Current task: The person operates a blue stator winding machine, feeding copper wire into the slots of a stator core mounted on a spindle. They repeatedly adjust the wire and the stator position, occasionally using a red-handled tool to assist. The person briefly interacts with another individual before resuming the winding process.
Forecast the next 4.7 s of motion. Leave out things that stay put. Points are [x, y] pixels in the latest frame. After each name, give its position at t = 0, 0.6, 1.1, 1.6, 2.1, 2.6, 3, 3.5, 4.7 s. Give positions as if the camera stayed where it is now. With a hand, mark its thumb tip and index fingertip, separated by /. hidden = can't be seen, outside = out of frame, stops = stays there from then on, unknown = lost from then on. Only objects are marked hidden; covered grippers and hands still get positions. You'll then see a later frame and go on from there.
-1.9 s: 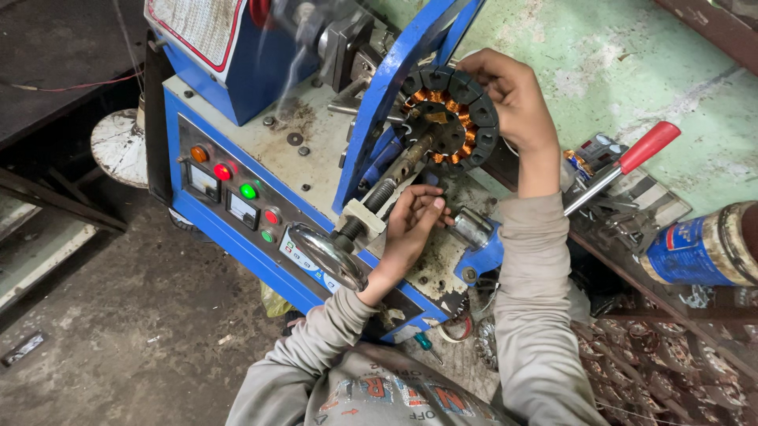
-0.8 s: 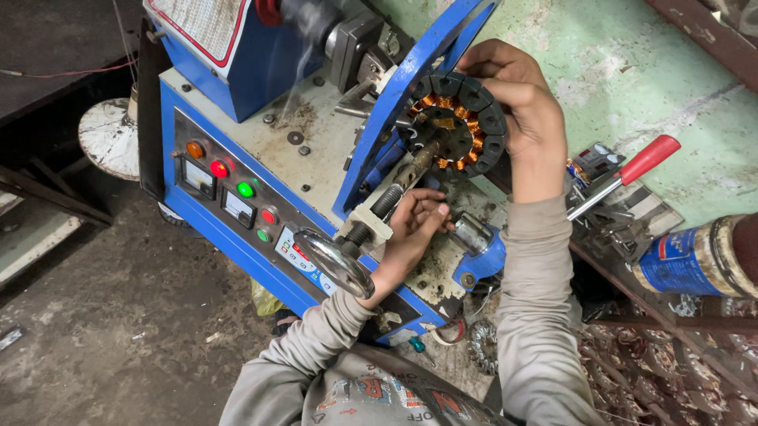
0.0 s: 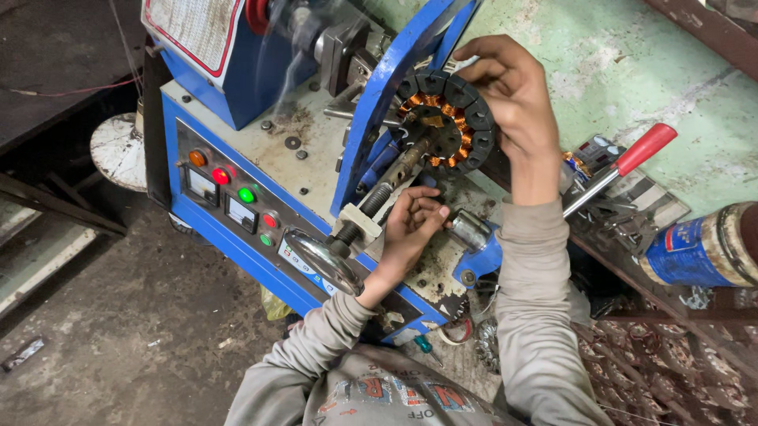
black stator core with copper windings: [441, 123] [428, 135] stops
left hand: [442, 213]/[436, 194] [441, 215]/[437, 200] [405, 380]/[409, 369] [391, 383]/[391, 373] [315, 390]/[315, 368] [275, 383]/[280, 364] [267, 386]/[265, 374] [264, 391]/[263, 377] [381, 401]/[386, 341]
right hand: [478, 99]/[471, 51] [528, 150]/[552, 87] [452, 415]/[442, 403] [394, 423]/[386, 405] [343, 408]/[343, 384] outside/[319, 404] [322, 417]/[316, 398] [337, 408]/[334, 392] [399, 385]/[424, 349]

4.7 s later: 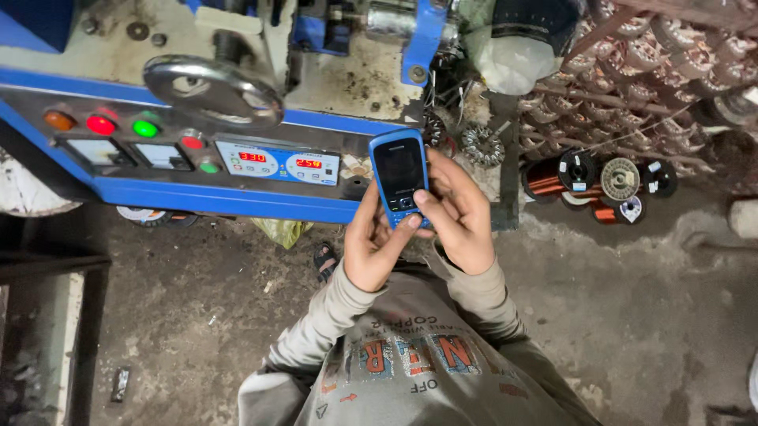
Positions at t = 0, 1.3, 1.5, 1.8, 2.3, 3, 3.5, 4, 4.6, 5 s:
blue keypad mobile phone: [402, 179] [484, 188] [478, 179] [473, 172] [463, 154] stops
left hand: [411, 222]/[385, 168] [412, 126]/[390, 92] [402, 89]/[388, 62] [382, 44]/[376, 29] [382, 54]/[377, 40] [388, 48]/[380, 40] [391, 56]/[383, 48] [390, 54]/[383, 46] [393, 66]/[383, 56] [416, 107]/[427, 71]
right hand: [419, 193]/[426, 146] [482, 183]/[483, 164] [472, 180]/[472, 159] [464, 174]/[472, 155] [495, 93]/[498, 85] outside outside outside outside outside

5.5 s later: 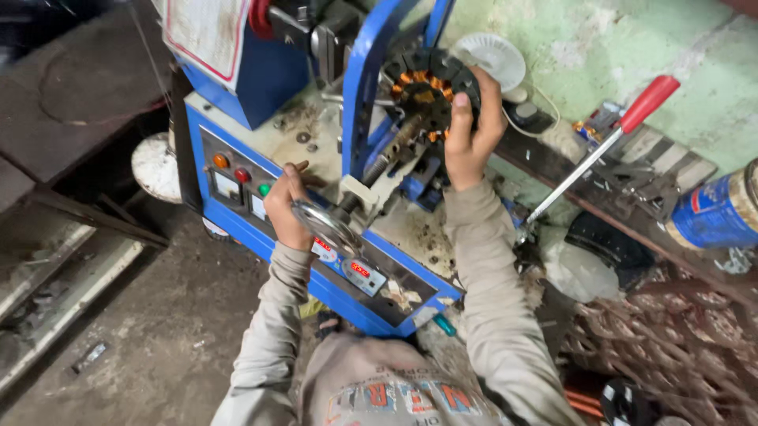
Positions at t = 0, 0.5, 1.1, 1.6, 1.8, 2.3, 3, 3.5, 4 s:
red-handled metal lever: [605, 144] [605, 144] [605, 144] [603, 180] [615, 173] [530, 308] [540, 302] [614, 205] [601, 151]
left hand: [276, 151]/[293, 140] [268, 168]/[284, 148] [377, 111]/[400, 86] [399, 107]/[392, 85] [420, 114]/[387, 83] [371, 115]/[388, 94] [383, 125]/[396, 112] [388, 122]/[392, 108] [409, 133]/[398, 111]
right hand: [464, 97]/[470, 69] [464, 96]/[467, 69] [513, 103]/[516, 82] [734, 62]/[674, 101] outside/[683, 157] [694, 281]/[622, 297] [617, 352]/[563, 350] [733, 130]/[686, 174] [675, 37]/[670, 44]

